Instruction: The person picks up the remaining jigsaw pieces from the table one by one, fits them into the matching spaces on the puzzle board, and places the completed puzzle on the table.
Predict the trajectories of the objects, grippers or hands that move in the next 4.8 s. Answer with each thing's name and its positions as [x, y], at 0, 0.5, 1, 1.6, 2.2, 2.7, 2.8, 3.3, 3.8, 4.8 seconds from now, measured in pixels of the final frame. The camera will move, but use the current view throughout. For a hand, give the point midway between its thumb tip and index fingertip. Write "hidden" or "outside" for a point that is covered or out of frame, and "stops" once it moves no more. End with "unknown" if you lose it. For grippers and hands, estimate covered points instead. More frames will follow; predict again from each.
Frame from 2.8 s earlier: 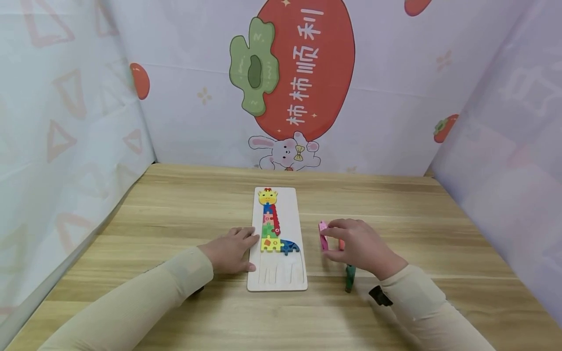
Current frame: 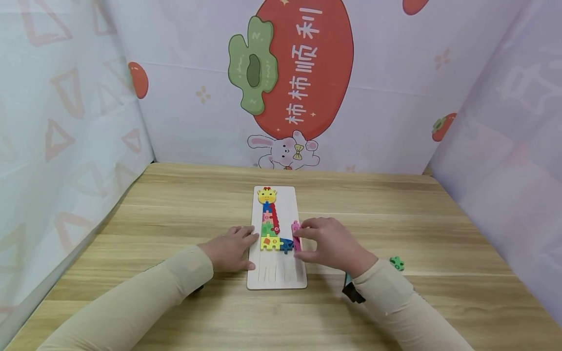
pink giraffe leg puzzle piece: [297, 236] [293, 237] [290, 239] [286, 241] [282, 244] [277, 246] [276, 246] [274, 249] [272, 252] [268, 258]
right hand: [295, 250] [291, 251] [288, 252] [283, 254] [278, 256] [273, 259] [272, 260] [271, 261] [269, 264] [264, 266]

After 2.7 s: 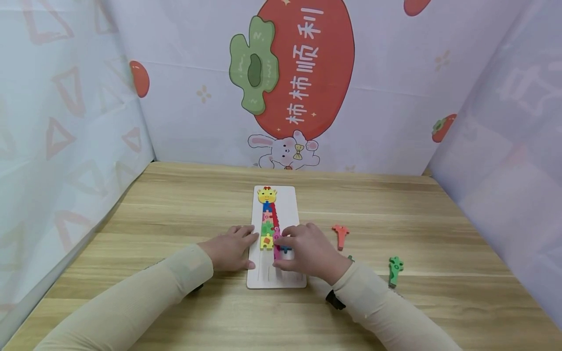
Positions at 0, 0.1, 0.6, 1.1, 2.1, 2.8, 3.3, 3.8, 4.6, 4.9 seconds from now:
pink giraffe leg puzzle piece: [278, 246] [277, 246] [274, 248] [272, 252] [268, 257] [265, 260] [264, 262] stops
right hand: [273, 259] [273, 260] [271, 261] [269, 263] [264, 265] [261, 268] [260, 271] stops

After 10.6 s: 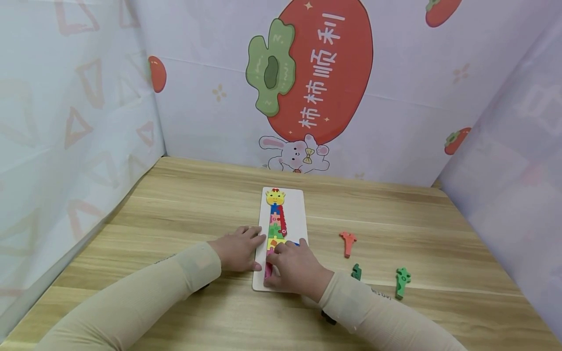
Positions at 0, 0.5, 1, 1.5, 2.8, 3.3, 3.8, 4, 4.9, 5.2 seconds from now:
right hand: [265, 276] [264, 273] [267, 267] [268, 264] [277, 258] unknown

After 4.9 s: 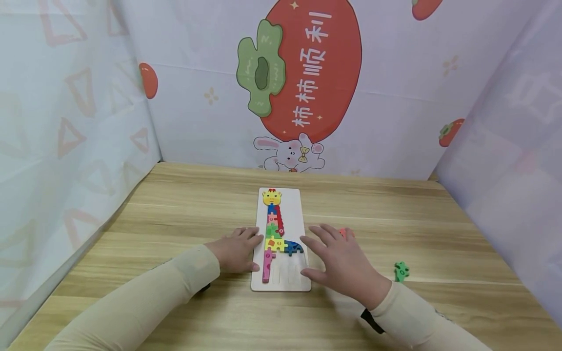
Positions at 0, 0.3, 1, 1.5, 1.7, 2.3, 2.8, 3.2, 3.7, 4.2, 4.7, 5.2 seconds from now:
right hand: [301, 258] [307, 256] [317, 254] [325, 254] [327, 253] [336, 253] [345, 255] [349, 257] [355, 261] [360, 263] [365, 264] [371, 265]

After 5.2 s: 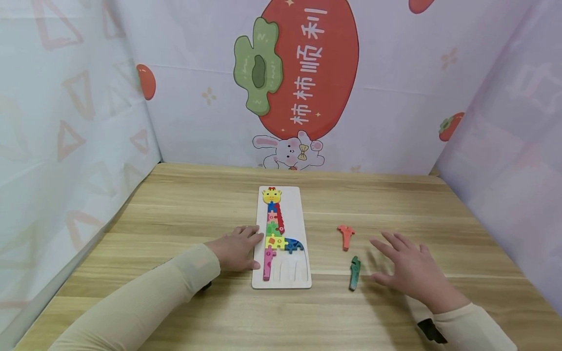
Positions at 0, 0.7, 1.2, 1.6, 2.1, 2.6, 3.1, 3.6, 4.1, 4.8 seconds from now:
right hand: [372, 262] [381, 266] [386, 269] [389, 272] [392, 274] [395, 274] stops

